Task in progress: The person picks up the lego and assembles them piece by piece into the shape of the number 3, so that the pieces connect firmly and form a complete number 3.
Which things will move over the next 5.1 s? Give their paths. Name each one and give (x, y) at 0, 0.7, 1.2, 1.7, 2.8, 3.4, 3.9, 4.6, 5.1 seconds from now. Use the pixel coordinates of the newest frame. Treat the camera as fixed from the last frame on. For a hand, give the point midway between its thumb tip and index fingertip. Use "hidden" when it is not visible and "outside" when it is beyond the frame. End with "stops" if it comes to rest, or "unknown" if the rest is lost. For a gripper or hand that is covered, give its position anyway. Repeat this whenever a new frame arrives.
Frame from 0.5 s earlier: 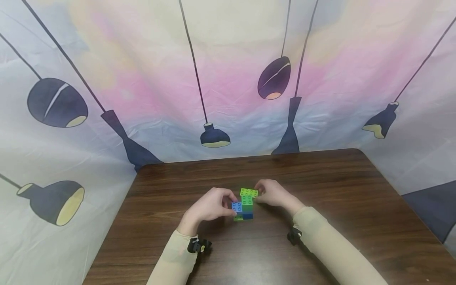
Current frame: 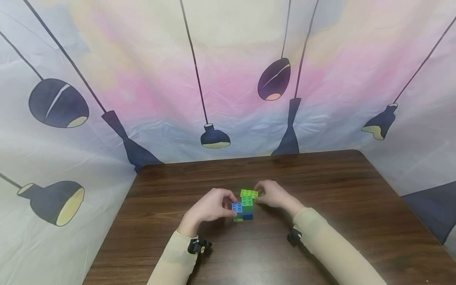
lime green flat lego brick: (249, 194) (256, 193) (257, 192) (256, 192) (257, 185) (255, 187) (253, 188) (251, 191) (251, 192)
right hand: (249, 197) (257, 196) (258, 196) (258, 196) (258, 189) (256, 190) (254, 191) (253, 194) (253, 195)

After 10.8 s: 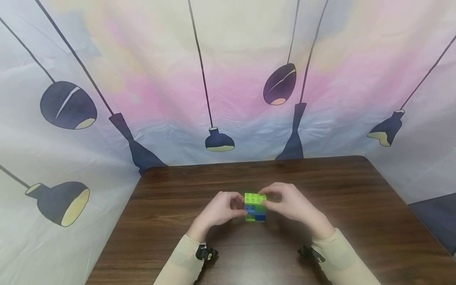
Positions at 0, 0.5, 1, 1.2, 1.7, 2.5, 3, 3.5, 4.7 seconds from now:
right hand: (255, 200) (255, 200) (255, 200) (254, 200) (254, 200) (254, 201) (255, 201) (260, 210) (260, 211)

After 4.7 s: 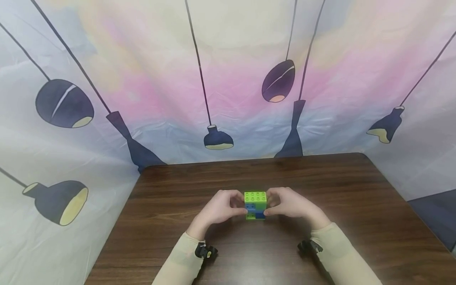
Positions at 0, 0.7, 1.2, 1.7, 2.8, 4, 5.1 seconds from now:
lime green flat lego brick: (255, 197) (254, 189) (254, 187) (253, 186) (252, 187) (252, 189) (252, 192)

